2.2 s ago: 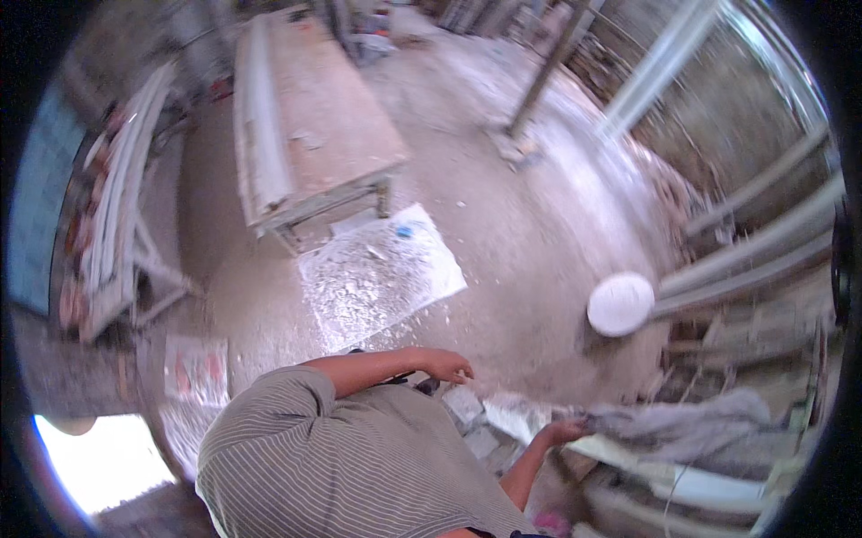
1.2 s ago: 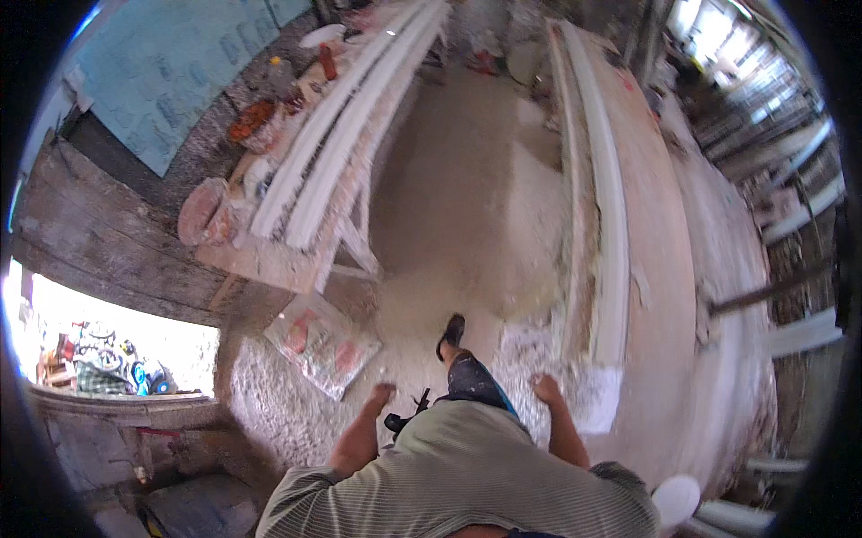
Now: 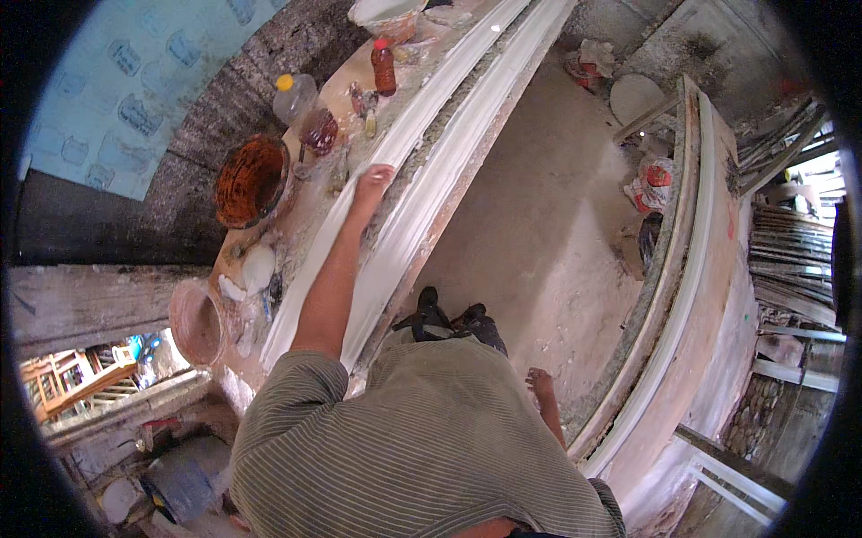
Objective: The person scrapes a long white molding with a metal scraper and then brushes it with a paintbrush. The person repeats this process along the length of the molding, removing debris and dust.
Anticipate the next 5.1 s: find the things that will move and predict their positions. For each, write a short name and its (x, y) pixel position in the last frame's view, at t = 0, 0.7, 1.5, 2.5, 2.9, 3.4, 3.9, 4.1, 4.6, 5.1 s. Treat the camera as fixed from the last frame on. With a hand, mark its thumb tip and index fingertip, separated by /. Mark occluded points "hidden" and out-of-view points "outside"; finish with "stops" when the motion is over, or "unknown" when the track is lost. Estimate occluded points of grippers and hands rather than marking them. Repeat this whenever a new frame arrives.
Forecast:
metal scraper: (369, 118) (494, 317) (594, 497) (489, 500) (561, 535) (565, 526) (576, 523) outside (569, 532) (572, 523)
white plastic shaping template: (604, 470) (604, 470) (604, 470) (585, 493) (562, 507) (563, 503) (565, 504) (565, 519) (564, 508) (557, 501)
left hand: (393, 176)/(395, 172) (391, 96)/(382, 93) (580, 472)/(579, 469) (588, 493)/(591, 490) (565, 508)/(563, 507) (563, 505)/(563, 503) (567, 504)/(566, 501) (576, 518)/(572, 515) (565, 512)/(559, 508) (559, 501)/(556, 497)
right hand: (533, 371)/(529, 371) (511, 420)/(511, 421) (591, 480)/(592, 472) (501, 498)/(496, 499) (550, 528)/(552, 530) (563, 518)/(559, 517) (567, 517)/(564, 518) (564, 531)/(561, 536) (559, 529)/(559, 530) (564, 519)/(560, 519)

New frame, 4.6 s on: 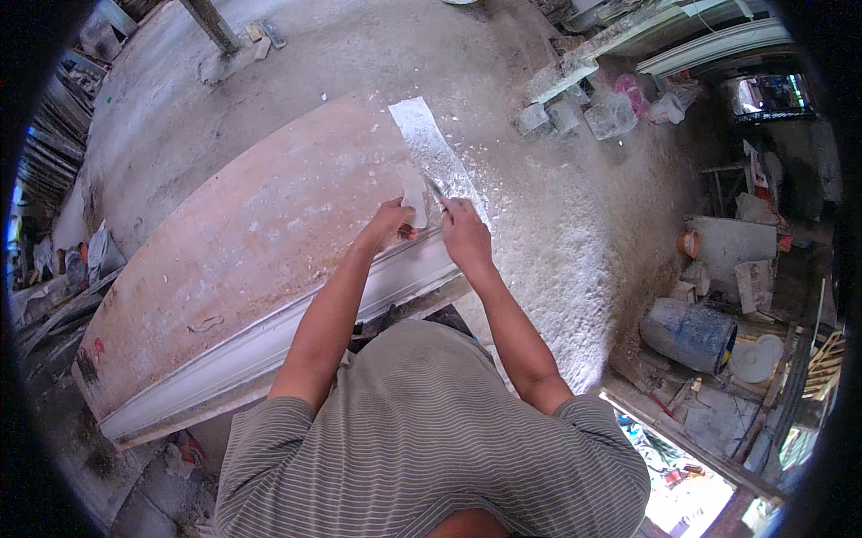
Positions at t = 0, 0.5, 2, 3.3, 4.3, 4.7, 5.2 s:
metal scraper: (438, 195) (421, 200) (424, 197) (434, 215) (456, 221) (439, 232) (434, 222)
white plastic shaping template: (414, 196) (415, 195) (411, 196) (429, 180) (434, 213) (428, 211) (416, 218)
left hand: (417, 208)/(419, 210) (413, 211)/(411, 208) (408, 210)/(408, 209) (425, 201)/(428, 191) (424, 243)/(430, 241) (419, 241)/(423, 239) (407, 245)/(410, 249)
right hand: (447, 213)/(448, 201) (428, 214)/(433, 214) (429, 211)/(430, 209) (446, 241)/(451, 220) (454, 269)/(457, 246) (440, 279)/(446, 250) (436, 268)/(441, 244)

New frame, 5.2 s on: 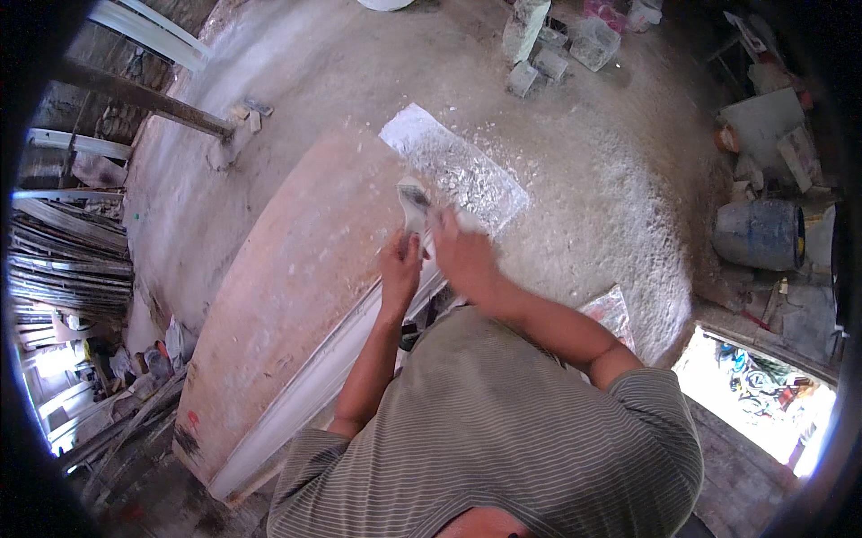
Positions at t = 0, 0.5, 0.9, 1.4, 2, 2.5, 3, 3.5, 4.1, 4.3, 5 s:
metal scraper: (422, 203) (444, 161) (417, 219) (474, 188) (570, 333) (632, 442) (600, 494) (642, 448) (648, 432) (650, 425) (504, 270)
white plastic shaping template: (412, 207) (409, 194) (416, 203) (430, 216) (534, 351) (621, 427) (604, 476) (641, 453) hidden hidden hidden
translucent plastic shaping template: hidden hidden hidden hidden hidden (639, 457) (639, 457) (641, 453) (644, 447) (630, 432) (493, 238)
left hand: (412, 234)/(419, 237) (408, 229)/(407, 211) (403, 225)/(400, 215) (411, 250)/(411, 234) (494, 344)/(506, 351) (557, 400)/(575, 398) (608, 457)/(616, 458) (604, 467)/(608, 469) (597, 441)/(603, 436) (610, 414)/(608, 400) (489, 250)/(492, 243)
right hand: (440, 244)/(437, 221) (463, 186)/(461, 168) (454, 231)/(442, 210) (479, 219)/(474, 197) (552, 355)/(544, 354) (616, 443)/(613, 439) (595, 487)/(592, 489) (625, 458)/(624, 458) (635, 445)/(636, 445) (632, 416)/(631, 416) (517, 301)/(518, 281)

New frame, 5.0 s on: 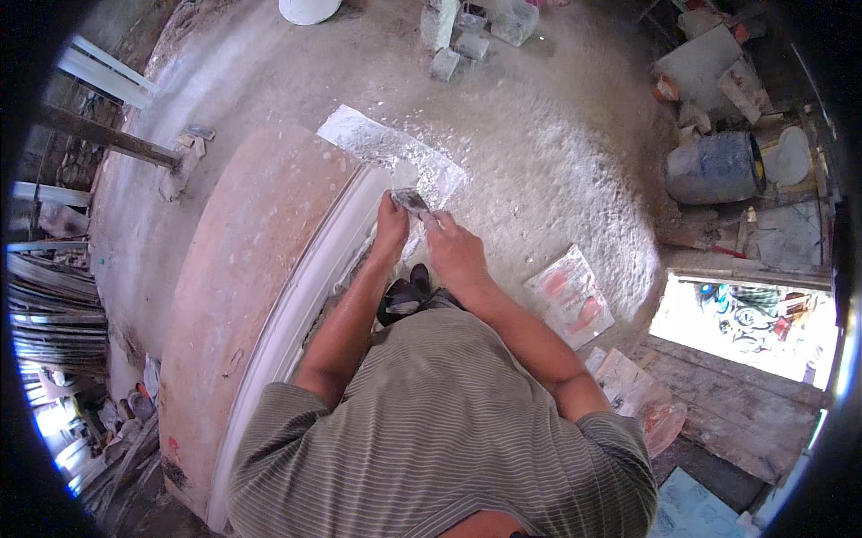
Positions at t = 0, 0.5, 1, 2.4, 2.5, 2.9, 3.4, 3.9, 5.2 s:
metal scraper: (414, 204) (393, 204) (396, 202) (425, 161) (424, 157) (453, 151) (431, 180) (429, 159) (408, 207)
translucent plastic shaping template: (403, 182) (394, 195) (399, 195) (412, 200) (416, 196) (409, 156) (418, 171) (417, 175) (391, 203)
left hand: (404, 198)/(407, 191) (395, 205)/(394, 203) (398, 207)/(398, 204) (400, 200)/(404, 195) (400, 198)/(405, 192) (426, 162)/(435, 162) (432, 183)/(436, 191) (426, 189)/(430, 192) (396, 204)/(404, 210)
right hand: (433, 234)/(430, 214) (400, 219)/(407, 222) (396, 222)/(402, 221) (430, 183)/(433, 170) (433, 184)/(434, 173) (462, 173)/(464, 156) (453, 205)/(449, 192) (438, 187)/(435, 174) (417, 219)/(423, 218)

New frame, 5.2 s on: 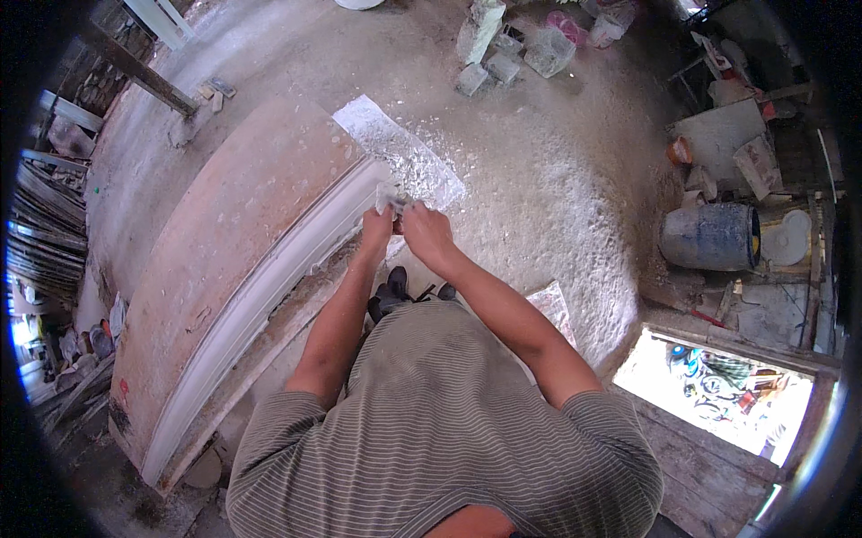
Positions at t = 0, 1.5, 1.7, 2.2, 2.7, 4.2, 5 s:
metal scraper: (400, 206) (421, 181) (414, 201) (411, 190) (393, 200) (391, 180) (384, 257)
translucent plastic shaping template: (385, 199) (401, 180) (399, 198) (397, 195) (391, 194) (367, 206) (369, 285)
left hand: (390, 201)/(396, 208) (406, 199)/(413, 199) (402, 201)/(408, 208) (402, 207)/(404, 216) (397, 209)/(399, 216) (351, 236)/(347, 226) (378, 285)/(368, 278)
right hand: (405, 219)/(412, 220) (413, 200)/(418, 193) (423, 214)/(428, 200) (415, 207)/(419, 209) (400, 219)/(404, 219) (408, 182)/(407, 178) (419, 256)/(402, 246)

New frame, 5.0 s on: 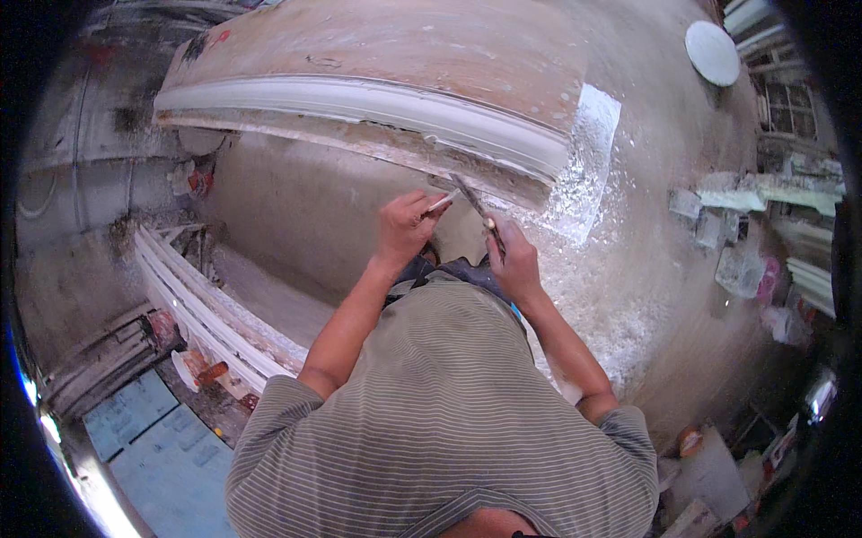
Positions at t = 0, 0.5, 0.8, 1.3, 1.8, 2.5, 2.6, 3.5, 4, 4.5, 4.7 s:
metal scraper: (475, 203) (349, 170) (261, 245) (266, 280) (284, 277) (277, 391) (278, 404) (276, 403) (270, 408) (239, 388) (237, 388)
translucent plastic shaping template: (439, 203) (329, 223) (256, 299) (304, 431) (304, 436) (304, 436) (304, 436) hidden hidden hidden hidden
paintbrush: hidden hidden hidden (263, 401) (263, 401) (263, 401) (263, 401) hidden hidden (254, 385) (247, 382)
left hand: (445, 210)/(447, 198) (339, 222)/(340, 234) (270, 302)/(276, 299) (310, 431)/(320, 432) (352, 390)/(345, 405) (326, 420)/(326, 423) (327, 417)/(326, 422) (323, 353)/(339, 364) (339, 318)/(353, 328) (346, 348)/(352, 357) (333, 362)/(338, 369)
right hand: (494, 237)/(495, 215) (359, 203)/(364, 198) (281, 254)/(287, 249) (278, 278)/(284, 270) (297, 271)/(302, 266) (270, 377)/(271, 374) (273, 392)/(272, 389) (275, 391)/(280, 400) (266, 397)/(264, 402) (248, 376)/(243, 374) (240, 375)/(235, 373)

